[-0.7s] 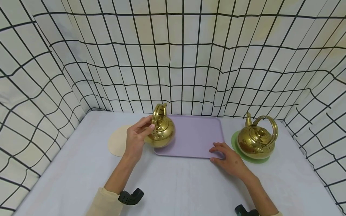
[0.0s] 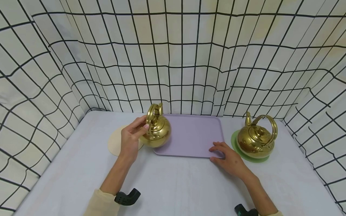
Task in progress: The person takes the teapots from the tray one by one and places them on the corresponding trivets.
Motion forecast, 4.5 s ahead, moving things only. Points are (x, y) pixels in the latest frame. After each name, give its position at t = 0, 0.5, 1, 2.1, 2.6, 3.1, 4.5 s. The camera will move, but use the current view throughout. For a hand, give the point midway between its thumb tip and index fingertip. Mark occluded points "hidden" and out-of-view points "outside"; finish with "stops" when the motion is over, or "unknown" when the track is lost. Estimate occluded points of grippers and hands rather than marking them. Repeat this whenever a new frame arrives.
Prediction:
small gold teapot: (156, 131) (153, 132) (149, 132) (142, 133) (137, 134) (131, 133) (125, 133)
left hand: (142, 120) (139, 122) (134, 122) (124, 123) (119, 124) (112, 124) (105, 122)

